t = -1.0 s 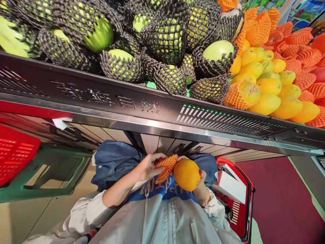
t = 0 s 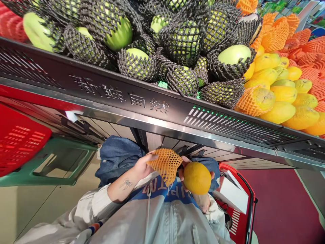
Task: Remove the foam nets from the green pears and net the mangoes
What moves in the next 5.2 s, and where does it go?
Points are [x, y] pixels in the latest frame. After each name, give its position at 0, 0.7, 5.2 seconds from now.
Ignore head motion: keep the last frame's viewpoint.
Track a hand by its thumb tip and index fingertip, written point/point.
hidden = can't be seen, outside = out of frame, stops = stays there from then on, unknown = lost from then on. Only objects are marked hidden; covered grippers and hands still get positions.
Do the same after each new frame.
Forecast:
yellow-orange mango: [197, 178] [181, 161] [170, 165]
orange foam net: [166, 165] [169, 197] [170, 169]
left hand: [158, 155]/[164, 155] [188, 161]/[189, 155] [169, 157]/[169, 157]
right hand: [208, 171]/[181, 160] [174, 162]/[174, 154] [168, 179]/[173, 157]

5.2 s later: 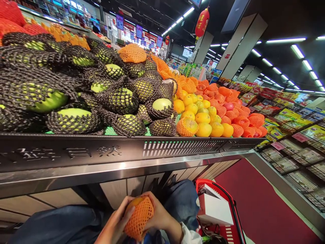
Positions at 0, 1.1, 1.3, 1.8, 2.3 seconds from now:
yellow-orange mango: [138, 214] [135, 225] [134, 227] [131, 227] [133, 218]
orange foam net: [139, 219] [135, 226] [133, 228] [130, 227] [130, 221]
left hand: [135, 204]/[137, 203] [130, 203]/[126, 213] [134, 211]/[125, 219] [130, 212]/[119, 217] [126, 204]/[130, 200]
right hand: [137, 237]/[141, 200] outside/[132, 207] outside/[131, 203] outside/[128, 202] [129, 232]/[139, 199]

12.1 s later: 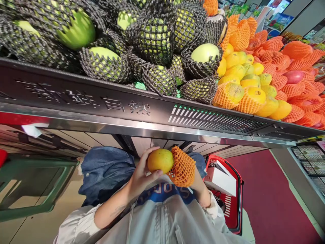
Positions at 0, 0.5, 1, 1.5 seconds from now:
green-yellow mango: [160, 161] [163, 165] [167, 168] [157, 159]
orange foam net: [182, 167] [177, 168] [169, 169] [157, 162]
left hand: [162, 169]/[158, 150] [164, 178]/[164, 152] [168, 177]/[165, 148] [142, 150]/[158, 151]
right hand: [171, 177]/[172, 152] [165, 174]/[165, 158] [159, 178]/[162, 163] [171, 174]/[174, 159]

